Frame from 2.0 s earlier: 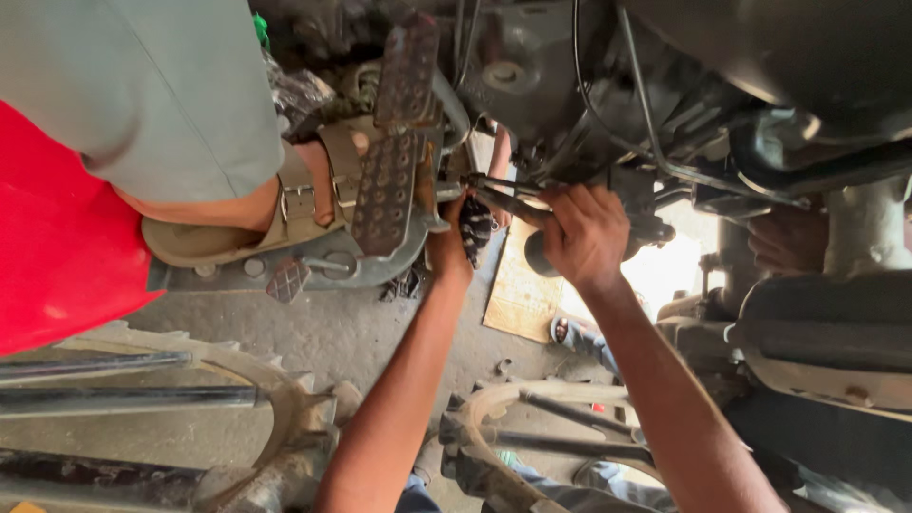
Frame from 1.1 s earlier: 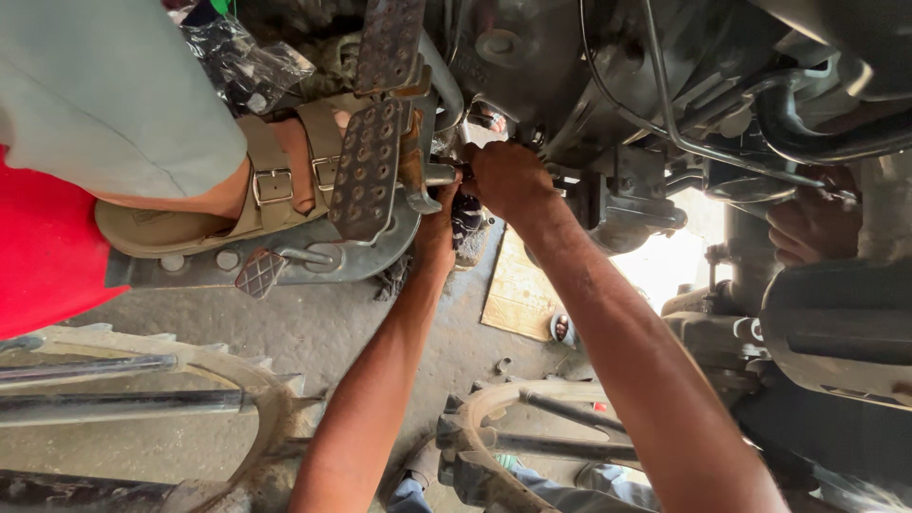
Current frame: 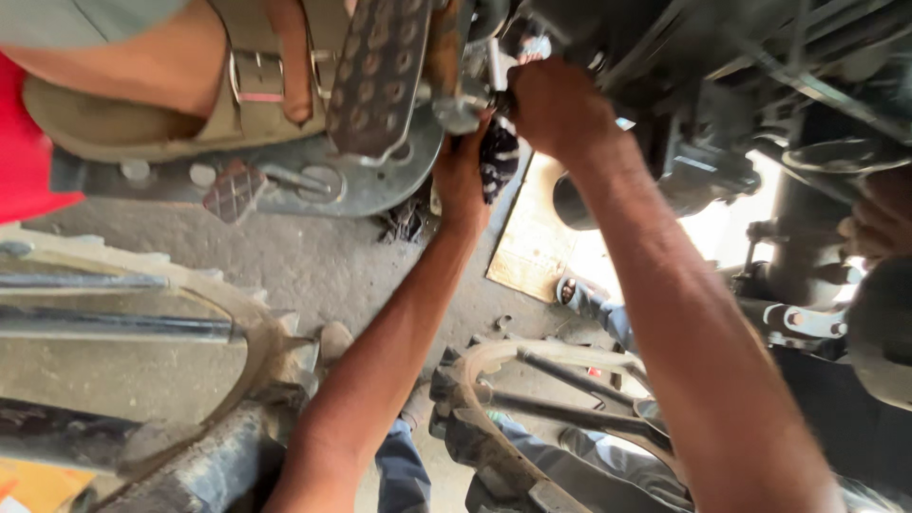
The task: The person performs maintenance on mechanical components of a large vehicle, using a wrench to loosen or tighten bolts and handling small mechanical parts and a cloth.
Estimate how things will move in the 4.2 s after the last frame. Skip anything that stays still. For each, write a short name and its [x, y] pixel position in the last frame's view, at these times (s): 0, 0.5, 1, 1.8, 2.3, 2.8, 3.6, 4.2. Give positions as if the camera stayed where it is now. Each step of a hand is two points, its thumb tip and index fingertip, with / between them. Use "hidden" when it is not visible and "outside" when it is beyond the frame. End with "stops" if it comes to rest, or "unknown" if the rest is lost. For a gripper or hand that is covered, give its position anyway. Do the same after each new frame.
dark cloth with white stripes: [497, 157] [496, 158] [501, 159] [489, 161] [487, 163] [493, 165] [500, 161] [511, 144]
metal pipe coupling nut: [503, 103] [505, 99] [512, 95] [505, 97] [509, 100] [524, 98] [504, 97] [501, 93]
left hand: [485, 119]/[489, 120] [485, 112]/[490, 118] [487, 107]/[498, 111] [478, 111]/[484, 107] [481, 113]/[495, 126] [482, 119]/[482, 116] [490, 105]/[496, 108] [489, 96]/[487, 96]
right hand: [513, 105]/[520, 104] [509, 111]/[517, 104] [537, 96]/[518, 89] [564, 97]/[528, 91] [566, 92]/[540, 98] [543, 82]/[527, 90] [543, 82]/[530, 76] [535, 94]/[534, 93]

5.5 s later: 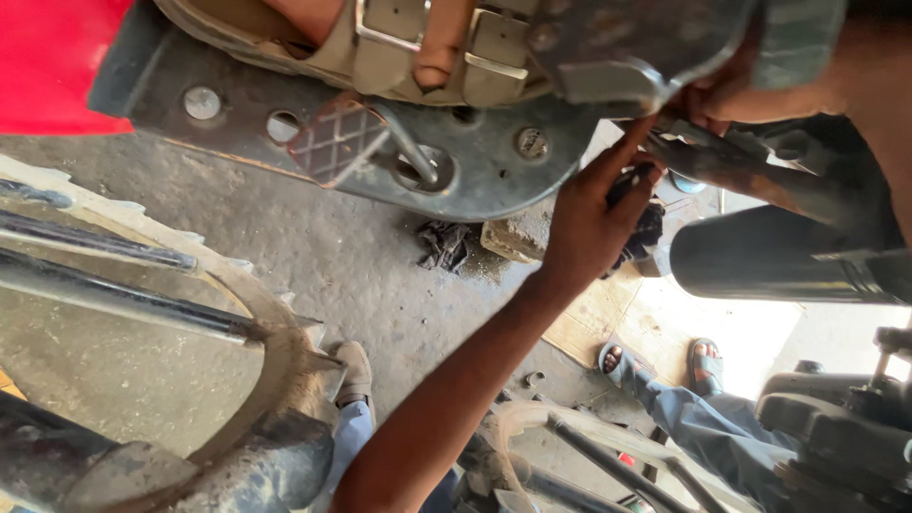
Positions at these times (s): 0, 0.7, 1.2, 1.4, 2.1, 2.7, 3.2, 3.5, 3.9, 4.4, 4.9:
dark cloth with white stripes: [640, 225] [623, 218] [616, 196] [620, 197] [631, 176] [638, 163] [634, 177] [634, 183] [648, 185] [652, 164] [643, 168]
metal pipe coupling nut: hidden hidden hidden [631, 122] [627, 118] [643, 113] [635, 108] [649, 111] [654, 117] hidden hidden
left hand: [657, 177]/[650, 110] [629, 177]/[632, 133] [603, 135]/[603, 132] [615, 132]/[616, 125] [625, 117]/[617, 115] [632, 109]/[617, 99] [630, 109]/[616, 108] [629, 112]/[619, 111] [640, 107]/[635, 117] [641, 91]/[619, 91] [631, 104]/[610, 97]
right hand: [649, 149]/[654, 119] [615, 149]/[620, 118] [648, 160]/[648, 130] [649, 156]/[652, 124] [654, 149]/[648, 121] [672, 140]/[662, 116] [663, 146]/[664, 116] [671, 145]/[667, 114] [672, 147]/[669, 116] [693, 127]/[677, 114] [694, 128]/[672, 119]

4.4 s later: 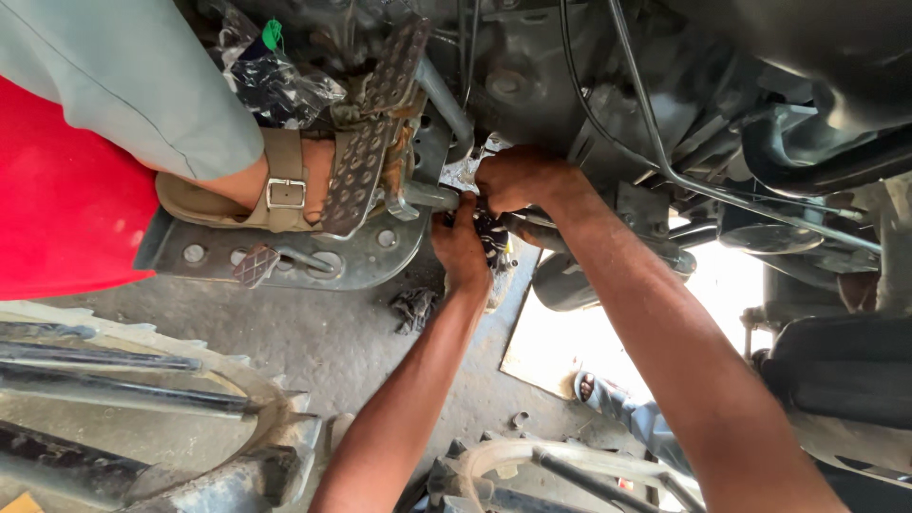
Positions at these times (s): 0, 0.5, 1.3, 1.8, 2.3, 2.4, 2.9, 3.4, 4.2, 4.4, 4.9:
dark cloth with white stripes: [492, 234] [488, 237] [462, 308] hidden hidden hidden hidden hidden hidden hidden hidden
left hand: [467, 194]/[461, 193] [465, 202]/[458, 197] [438, 266]/[452, 237] [490, 239]/[507, 232] [471, 178]/[472, 167] [471, 183]/[469, 171] [469, 182]/[468, 159] [482, 176]/[481, 155] [487, 169]/[485, 154] stops
right hand: [501, 211]/[495, 202] [501, 211]/[494, 205] [471, 209]/[469, 195] [539, 211]/[538, 188] [528, 217]/[523, 198] [522, 218]/[517, 197] [505, 209]/[513, 195] [501, 210]/[518, 195] [503, 203]/[515, 194] [494, 213]/[515, 194] [502, 207]/[515, 188]

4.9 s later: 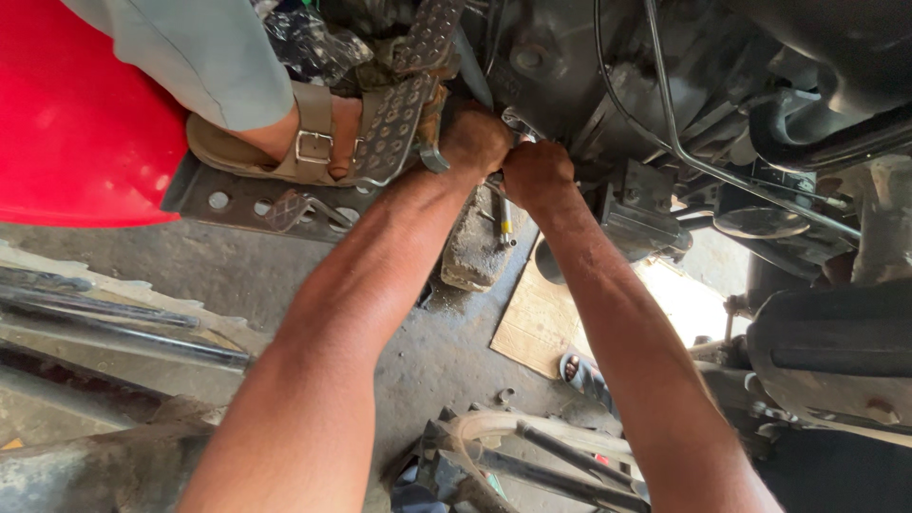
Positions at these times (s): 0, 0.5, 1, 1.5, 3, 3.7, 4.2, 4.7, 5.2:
dark cloth with white stripes: hidden hidden [488, 265] [496, 215] [513, 256] stops
left hand: [499, 147]/[496, 139] [528, 140]/[529, 128] [480, 216]/[489, 223] [481, 171]/[485, 179] [506, 221]/[516, 190] [509, 227]/[515, 188] [507, 225]/[511, 187] [506, 226]/[513, 186] [506, 223]/[518, 201]
right hand: [509, 187]/[522, 171] [532, 159]/[527, 149] [502, 180]/[506, 166] [499, 191]/[515, 182] [473, 197]/[486, 170] [476, 186]/[481, 176] [470, 190]/[482, 172] [477, 190]/[485, 172] [478, 187]/[493, 170]

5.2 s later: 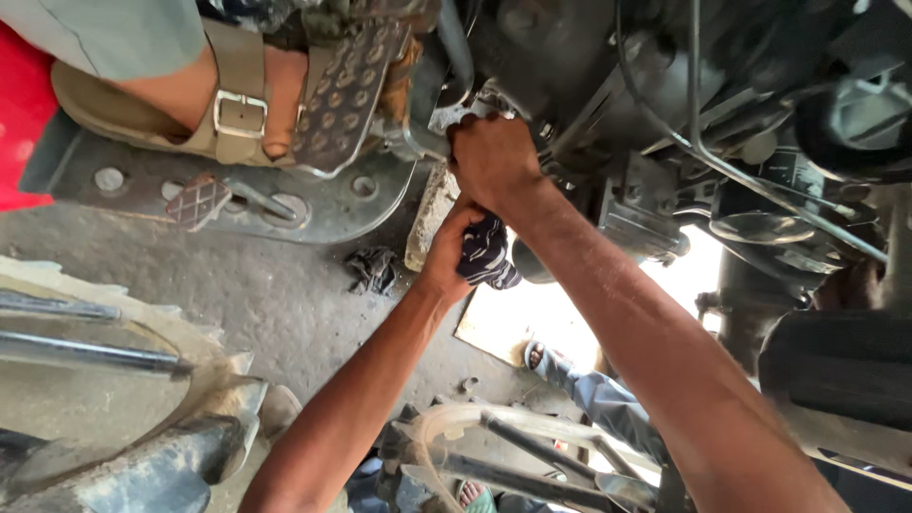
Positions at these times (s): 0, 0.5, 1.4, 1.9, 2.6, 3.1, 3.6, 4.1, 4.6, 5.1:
dark cloth with white stripes: [486, 254] [486, 255] [487, 254] [496, 252] [476, 269] [471, 383] [437, 442] [421, 339] [466, 244] [505, 161]
steel open-end wrench: hidden hidden hidden hidden hidden hidden [351, 363] [485, 235] [489, 216] [492, 197]
left hand: [483, 215]/[498, 190] [483, 220]/[493, 174] [484, 221]/[496, 176] [487, 213]/[495, 164] [473, 234]/[488, 205] [452, 350]/[457, 335] [424, 386]/[429, 372] [411, 296]/[421, 282] [531, 144]/[544, 124] [532, 133]/[527, 133]
right hand: [452, 171]/[470, 151] [455, 173]/[468, 158] [450, 177]/[464, 153] [448, 174]/[459, 145] [447, 168]/[465, 139] [376, 365]/[371, 350] [367, 315]/[361, 316] [491, 224]/[475, 214] [482, 219]/[470, 217] [490, 207]/[485, 189]

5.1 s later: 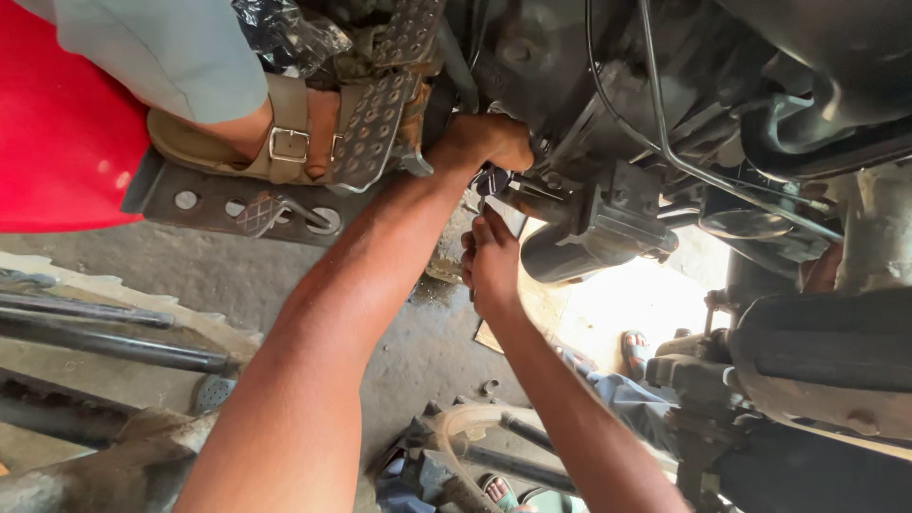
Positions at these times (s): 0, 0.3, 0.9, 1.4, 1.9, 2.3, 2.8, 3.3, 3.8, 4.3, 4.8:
dark cloth with white stripes: [493, 180] [497, 177] [496, 180] [484, 201] [443, 316] [446, 316] [494, 330] [516, 322] [469, 323] [444, 345] [435, 416]
steel open-end wrench: [482, 214] [477, 214] [473, 208] [477, 258] [466, 231] [467, 231] [469, 233] [470, 236] [471, 238] [459, 255] [431, 300]
metal pipe coupling nut: [455, 175] [455, 175] [455, 175] [455, 175] [455, 175] [471, 175] [474, 180] [472, 184] [470, 188] [467, 193] hidden
left hand: [516, 155]/[512, 154] [519, 152]/[514, 152] [524, 154]/[517, 155] [506, 162]/[508, 156] [454, 249]/[452, 238] [473, 258]/[476, 268] [501, 260]/[501, 277] [508, 258]/[515, 269] [476, 256]/[487, 270] [458, 290]/[453, 306] [448, 345]/[463, 360]
right hand: [480, 223]/[476, 206] [474, 217]/[466, 208] [473, 213]/[468, 203] [474, 229]/[467, 228] [465, 245]/[463, 243] [499, 176]/[489, 161] [495, 186]/[492, 175] [484, 209]/[478, 201] [493, 209]/[491, 205] [494, 211]/[489, 200] [446, 194]/[451, 182]

